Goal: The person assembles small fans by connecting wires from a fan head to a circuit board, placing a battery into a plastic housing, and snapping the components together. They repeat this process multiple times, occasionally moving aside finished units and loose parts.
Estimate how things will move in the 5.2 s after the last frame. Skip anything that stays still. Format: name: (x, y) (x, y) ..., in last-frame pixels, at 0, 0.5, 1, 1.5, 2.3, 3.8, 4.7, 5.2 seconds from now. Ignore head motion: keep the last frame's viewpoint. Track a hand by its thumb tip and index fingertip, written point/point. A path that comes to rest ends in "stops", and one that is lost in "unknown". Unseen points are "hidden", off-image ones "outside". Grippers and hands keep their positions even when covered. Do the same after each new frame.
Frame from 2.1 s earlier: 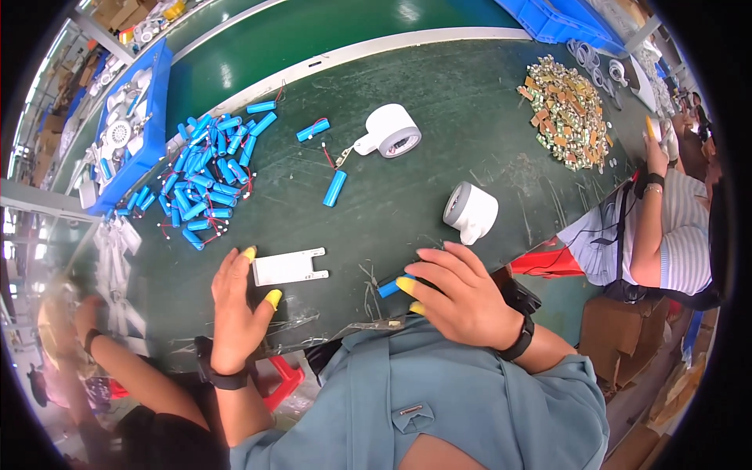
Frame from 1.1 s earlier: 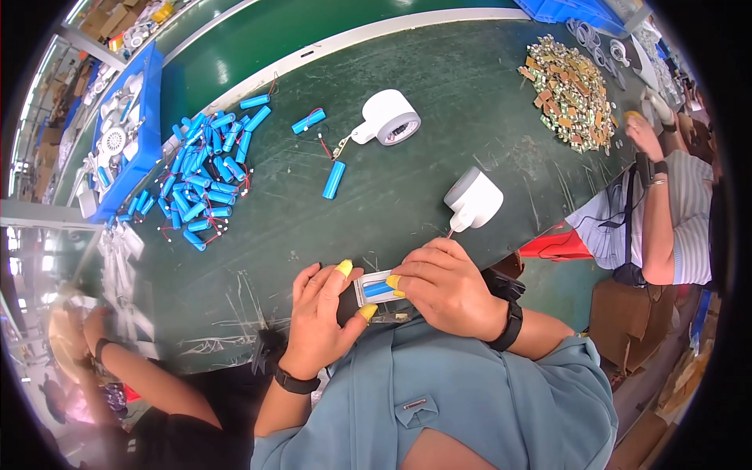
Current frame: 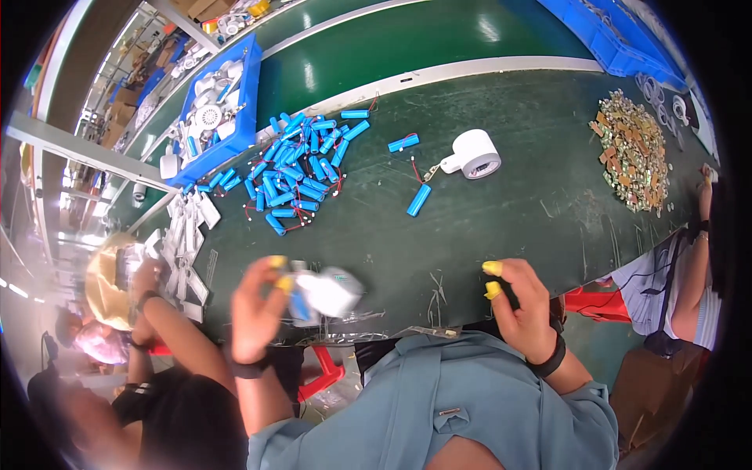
white fan head with wired circuit board: (334, 291) (215, 270) (215, 270) (215, 270) (215, 270) hidden hidden hidden
white fan head with wired circuit board: (475, 155) (475, 155) (475, 155) (473, 147) (485, 230) (479, 244) (477, 247) (473, 248)
blue cylindrical battery: (418, 200) (418, 200) (381, 260) hidden hidden hidden hidden hidden
left hand: (281, 288)/(281, 268) (406, 224)/(399, 189) (373, 269)/(375, 250) (384, 234)/(381, 221) (406, 301)/(413, 289) (436, 312)/(444, 302) (436, 313)/(442, 304) (428, 315)/(438, 305)
right hand: (499, 289)/(492, 269) (474, 301)/(466, 280) (441, 199)/(437, 173) (432, 192)/(448, 194) (470, 298)/(462, 303) (462, 316)/(452, 317) (462, 317)/(457, 318) (458, 321)/(450, 322)

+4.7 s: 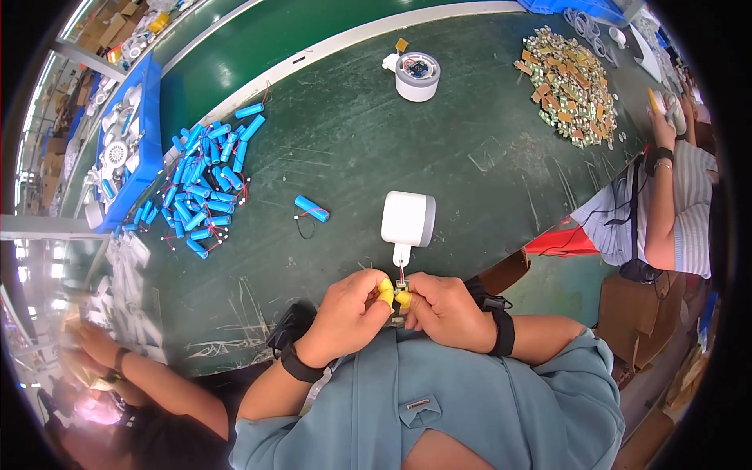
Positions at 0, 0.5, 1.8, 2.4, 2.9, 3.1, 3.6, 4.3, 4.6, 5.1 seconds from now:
white fan head with wired circuit board: (408, 221) (403, 224) (416, 194) stops
blue cylindrical battery: hidden hidden (342, 292) (372, 287) (394, 287) (393, 289) (386, 293) (389, 294) (372, 298) (369, 298)
white plastic handle housing: hidden hidden hidden (193, 282) (353, 291) (378, 276) (371, 281) (371, 281) (362, 289) (365, 295)
left hand: (380, 300)/(385, 289) (372, 304)/(381, 291) (222, 260)/(214, 242) (210, 306)/(200, 301) (349, 317)/(328, 281) (374, 309)/(374, 283) (375, 310)/(372, 291) (373, 323)/(351, 282) (344, 316)/(331, 277) (356, 317)/(339, 280)
right hand: (410, 298)/(404, 299) (406, 303)/(398, 306) (386, 308)/(360, 283) (403, 288)/(389, 276) (420, 289)/(411, 272) (420, 291)/(406, 275) (416, 290)/(405, 282) (415, 296)/(406, 285) (401, 297)/(389, 287) (396, 298)/(386, 291)

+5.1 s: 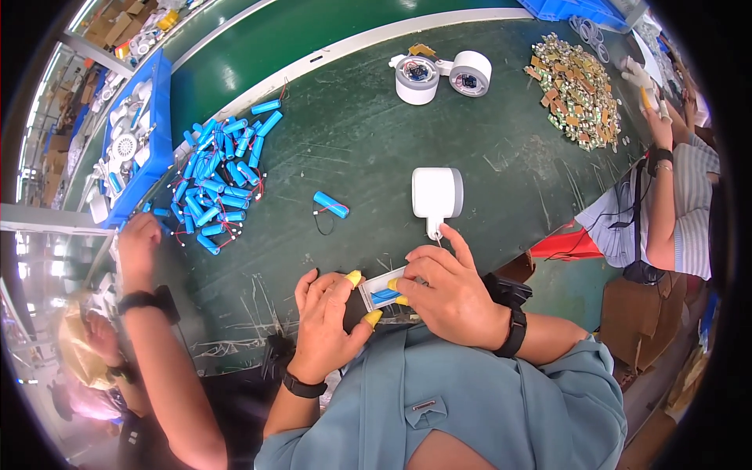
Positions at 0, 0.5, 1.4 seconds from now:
white fan head with wired circuit board: (436, 195) (436, 195) (400, 228)
blue cylindrical battery: (387, 295) (381, 295) (289, 284)
white plastic handle housing: (384, 290) (382, 291) (304, 278)
left hand: (371, 315)/(357, 276) (367, 315)/(356, 275) (351, 283)/(355, 262)
right hand: (413, 295)/(404, 287) (409, 295)/(399, 286) (430, 272)/(423, 262)

